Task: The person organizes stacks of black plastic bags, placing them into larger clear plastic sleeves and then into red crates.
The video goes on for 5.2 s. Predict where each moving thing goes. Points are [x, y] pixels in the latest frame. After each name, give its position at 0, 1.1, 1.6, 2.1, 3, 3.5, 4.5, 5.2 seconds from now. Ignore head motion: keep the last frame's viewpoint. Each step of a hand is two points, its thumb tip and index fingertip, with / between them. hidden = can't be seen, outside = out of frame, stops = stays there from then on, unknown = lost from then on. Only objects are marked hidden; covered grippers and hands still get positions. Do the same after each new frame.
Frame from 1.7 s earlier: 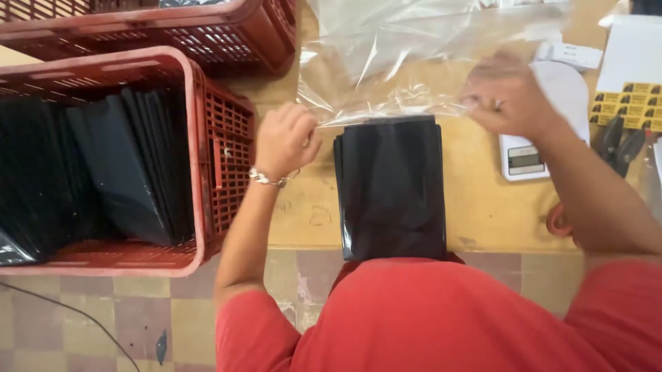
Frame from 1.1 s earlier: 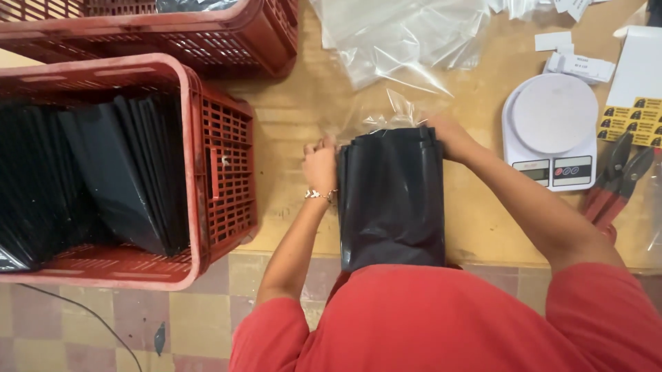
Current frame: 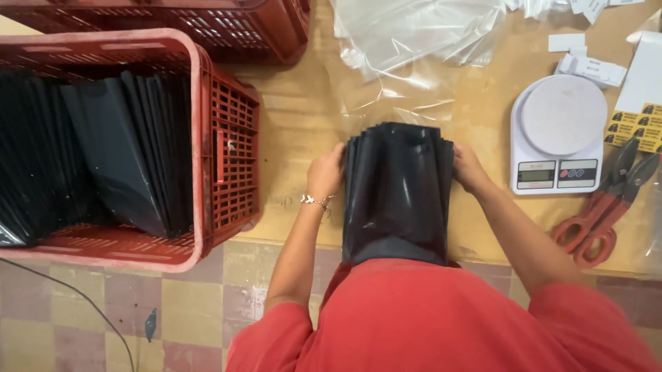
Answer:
clear plastic sleeve: [397, 95] [409, 96] [411, 96] [408, 102] [399, 121] [399, 134] [389, 127] [395, 162]
left hand: [343, 162]/[344, 147] [359, 143]/[347, 140] [368, 142]/[348, 141] [358, 137]/[344, 149] [350, 156]/[342, 163] [340, 175]/[342, 175] [337, 152]/[337, 148] [338, 224]/[334, 224]
right hand: [437, 147]/[434, 149] [428, 149]/[453, 149] [434, 142]/[457, 143] [429, 145]/[458, 144] [448, 144]/[458, 153] [450, 162]/[452, 167] [436, 145]/[434, 143] [445, 224]/[447, 214]

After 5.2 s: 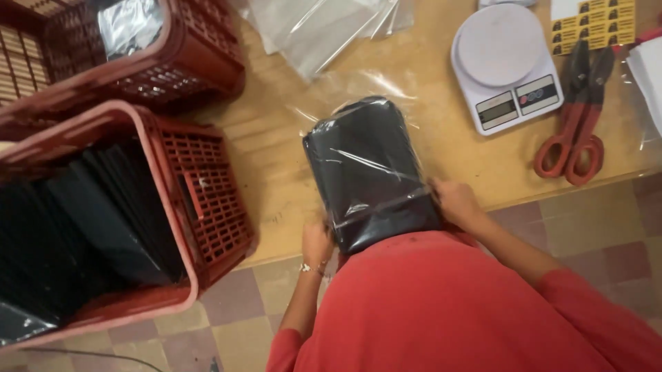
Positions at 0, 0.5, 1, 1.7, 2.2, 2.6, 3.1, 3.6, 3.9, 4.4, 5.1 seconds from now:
stack of black plastic bags: [369, 174] [347, 187] [335, 205] [296, 172] [292, 180] [292, 180] [318, 145] [331, 143] stops
clear plastic sleeve: [362, 150] [356, 155] [350, 167] [321, 137] [323, 140] [328, 155] [327, 153] [334, 155] [335, 151] [335, 148] [329, 154]
small white paper label: hidden hidden hidden hidden hidden hidden hidden hidden outside outside [465, 200]
left hand: [331, 225]/[329, 226] [310, 190]/[302, 184] [341, 204]/[321, 190] [320, 210]/[299, 198] [316, 231]/[314, 227] [305, 210]/[294, 203] [318, 133]/[291, 108] [316, 135]/[292, 109] [321, 137]/[299, 120] [382, 219]/[369, 204] [362, 226]/[360, 224]
right hand: [430, 192]/[430, 182] [414, 148]/[416, 142] [372, 177]/[393, 157] [380, 171]/[383, 148] [413, 163]/[420, 162] [410, 180]/[407, 155] [325, 150]/[315, 116] outside [508, 5]/outside outside [480, 183]/[472, 180]

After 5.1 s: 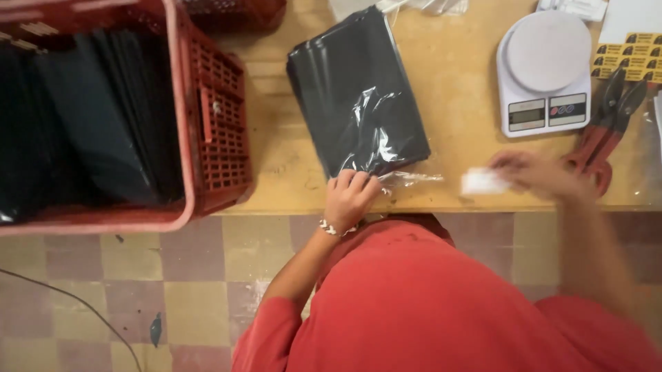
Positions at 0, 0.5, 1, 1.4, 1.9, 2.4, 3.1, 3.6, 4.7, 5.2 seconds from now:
stack of black plastic bags: [358, 95] [358, 95] [358, 95] [358, 103] [369, 137] outside outside outside hidden hidden
clear plastic sleeve: [361, 103] [355, 124] [360, 110] [359, 108] [370, 141] outside outside outside hidden hidden
small white paper label: [484, 182] [354, 107] [346, 106] [345, 107] [352, 126] hidden hidden hidden hidden hidden
stack of black plastic bags: [19, 134] [19, 134] [19, 134] [19, 134] [19, 134] [19, 134] [19, 134] [19, 134] outside outside
left hand: [376, 184]/[374, 183] [383, 202]/[382, 201] [375, 210]/[370, 202] [339, 145]/[317, 149] [354, 186]/[345, 174] [193, 75]/[154, 22] outside [21, 183]/[20, 173] [36, 196]/outside outside
right hand: [500, 171]/[492, 167] [361, 135]/[377, 103] [476, 149]/[475, 145] [379, 115]/[402, 110] [409, 147]/[402, 157] [376, 34]/[361, 50] outside outside [89, 180]/[79, 179] [9, 204]/[7, 205]

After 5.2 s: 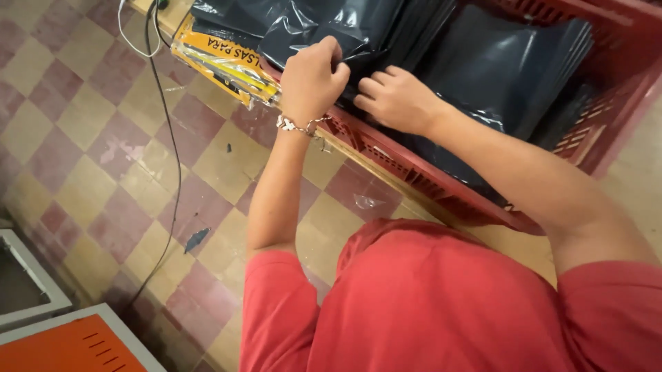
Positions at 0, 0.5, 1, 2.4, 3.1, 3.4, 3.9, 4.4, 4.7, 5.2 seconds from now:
stack of black plastic bags: [336, 26] [344, 25] [345, 21] [355, 12] [355, 2] [353, 2] [353, 5] outside outside outside
left hand: [336, 68]/[332, 65] [344, 111]/[340, 78] [337, 75]/[334, 63] [350, 95]/[348, 64] [354, 98]/[351, 51] [353, 98]/[351, 53] [355, 96]/[351, 55] [350, 106]/[337, 37] [356, 87]/[333, 22] [393, 52]/[386, 17]
right hand: [369, 102]/[367, 102] [363, 116]/[367, 94] [366, 114]/[371, 102] [370, 108]/[383, 113] [370, 114]/[383, 120] [366, 111]/[378, 121] [364, 113]/[376, 119] [361, 80]/[380, 93] [369, 65]/[386, 77] [406, 37]/[383, 43]

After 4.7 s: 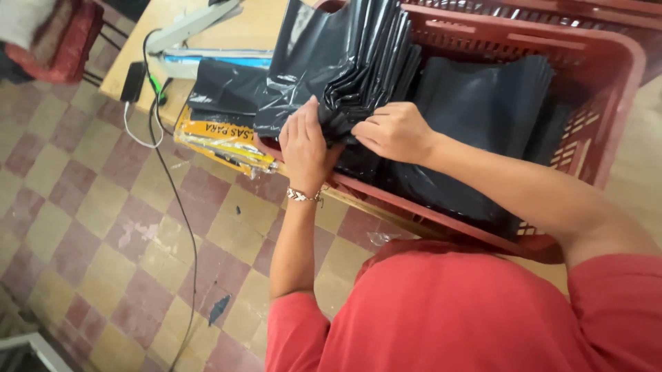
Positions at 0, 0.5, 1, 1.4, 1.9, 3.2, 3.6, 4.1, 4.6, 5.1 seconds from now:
stack of black plastic bags: [333, 64] [348, 67] [430, 106] outside outside outside outside outside outside outside
left hand: [345, 145]/[313, 99] [371, 111]/[358, 87] [551, 216]/[535, 194] outside outside outside/[645, 297] outside/[655, 288] outside outside outside
right hand: [352, 129]/[370, 136] [381, 91]/[362, 99] [567, 117]/[533, 119] outside outside outside outside outside outside outside

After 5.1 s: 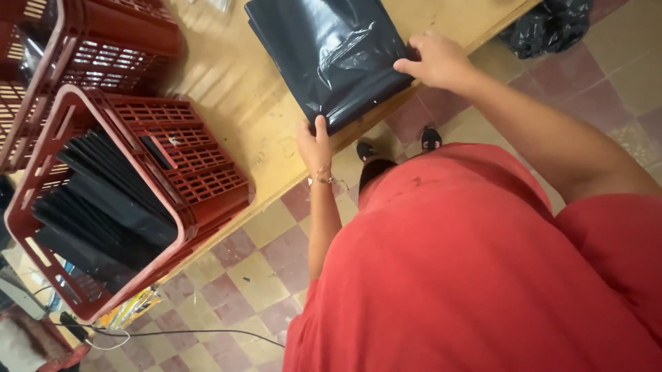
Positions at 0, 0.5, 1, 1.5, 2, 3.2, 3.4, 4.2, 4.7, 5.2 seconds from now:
stack of black plastic bags: [329, 54] [328, 53] [330, 49] [328, 49] [326, 55] [319, 61] [314, 71] stops
left hand: [319, 118]/[319, 128] [298, 107]/[306, 116] [311, 117]/[318, 122] [302, 105]/[311, 107] [298, 99]/[309, 122] [266, 67]/[267, 72] [246, 50]/[249, 59] outside outside outside
right hand: [396, 64]/[415, 63] [387, 48]/[409, 47] [392, 63]/[411, 62] [382, 67]/[402, 68] [374, 69]/[403, 66] [325, 33]/[345, 14] [306, 13]/[331, 22] outside outside outside

